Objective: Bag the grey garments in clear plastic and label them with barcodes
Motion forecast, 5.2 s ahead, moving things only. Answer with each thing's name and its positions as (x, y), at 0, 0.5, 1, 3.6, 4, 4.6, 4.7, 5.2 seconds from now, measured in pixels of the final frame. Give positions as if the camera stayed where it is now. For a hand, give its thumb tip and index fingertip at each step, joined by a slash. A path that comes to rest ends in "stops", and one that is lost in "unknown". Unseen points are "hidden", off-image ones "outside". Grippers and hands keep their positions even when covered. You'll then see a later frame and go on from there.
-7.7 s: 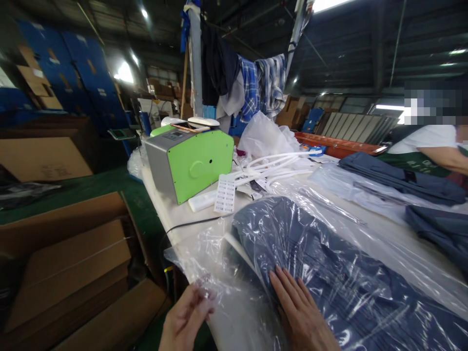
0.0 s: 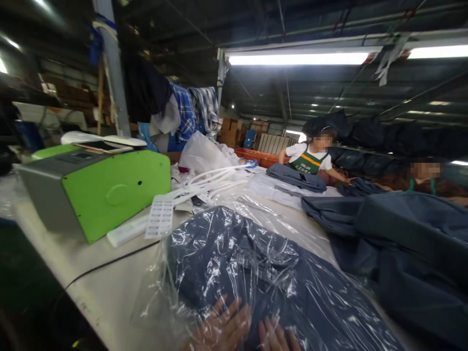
folded grey garment: (267, 283) (256, 263) (270, 275) hidden (247, 281) (260, 265) (259, 261) (234, 249)
clear plastic bag: (256, 285) (245, 272) (248, 290) (237, 270) (244, 280) (244, 273) (244, 271) (221, 261)
left hand: (241, 338)/(253, 325) (180, 315)/(178, 284) (129, 273)/(124, 245) unknown

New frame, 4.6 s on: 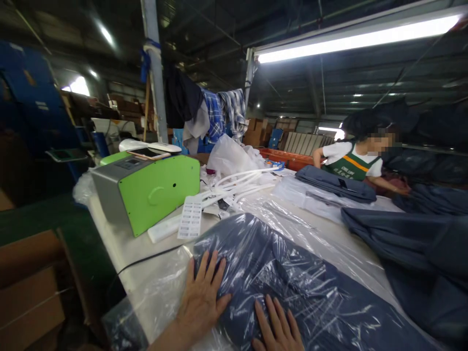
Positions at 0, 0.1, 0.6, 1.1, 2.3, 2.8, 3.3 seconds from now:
folded grey garment: (292, 288) (291, 282) (262, 264) (274, 266) (320, 329) (308, 325) (308, 325)
clear plastic bag: (274, 294) (273, 291) (249, 276) (259, 280) (294, 344) outside outside
left hand: (230, 289)/(230, 261) (228, 292)/(223, 263) (213, 297)/(217, 266) (144, 310)/(141, 319) (236, 305)/(245, 285) (241, 323)/(253, 295) (243, 322)/(251, 294)
right hand: (253, 335)/(257, 306) (253, 334)/(258, 306) (219, 318)/(214, 291) (222, 317)/(212, 292) (218, 337)/(212, 308) unknown

